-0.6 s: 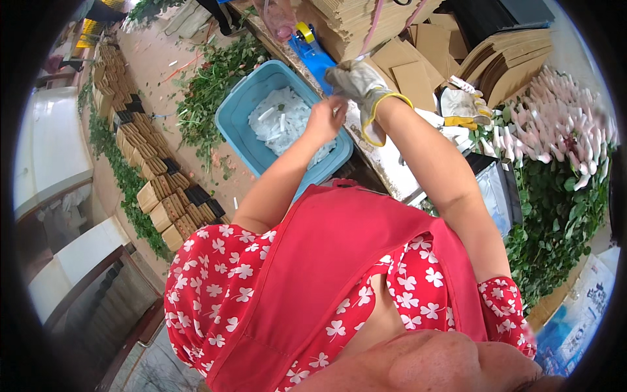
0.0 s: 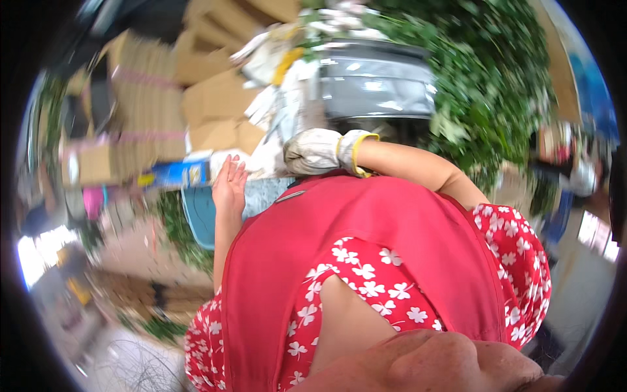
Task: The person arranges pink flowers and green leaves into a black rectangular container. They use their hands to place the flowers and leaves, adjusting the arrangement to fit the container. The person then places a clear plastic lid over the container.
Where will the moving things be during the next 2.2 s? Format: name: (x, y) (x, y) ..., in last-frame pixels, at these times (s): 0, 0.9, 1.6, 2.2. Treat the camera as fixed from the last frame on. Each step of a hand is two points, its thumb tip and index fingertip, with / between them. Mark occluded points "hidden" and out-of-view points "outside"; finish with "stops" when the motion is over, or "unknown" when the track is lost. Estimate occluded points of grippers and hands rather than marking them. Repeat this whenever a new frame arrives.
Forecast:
bunch of pink roses with leafy stems: (460, 64) (482, 91) (318, 58) (318, 58)
left hand: (231, 163)/(234, 156) (415, 54)/(403, 45) (228, 176)/(226, 170) (216, 160)/(221, 153)
right hand: (295, 167)/(295, 163) (408, 148)/(407, 141) (220, 154)/(228, 147) (240, 172)/(249, 173)

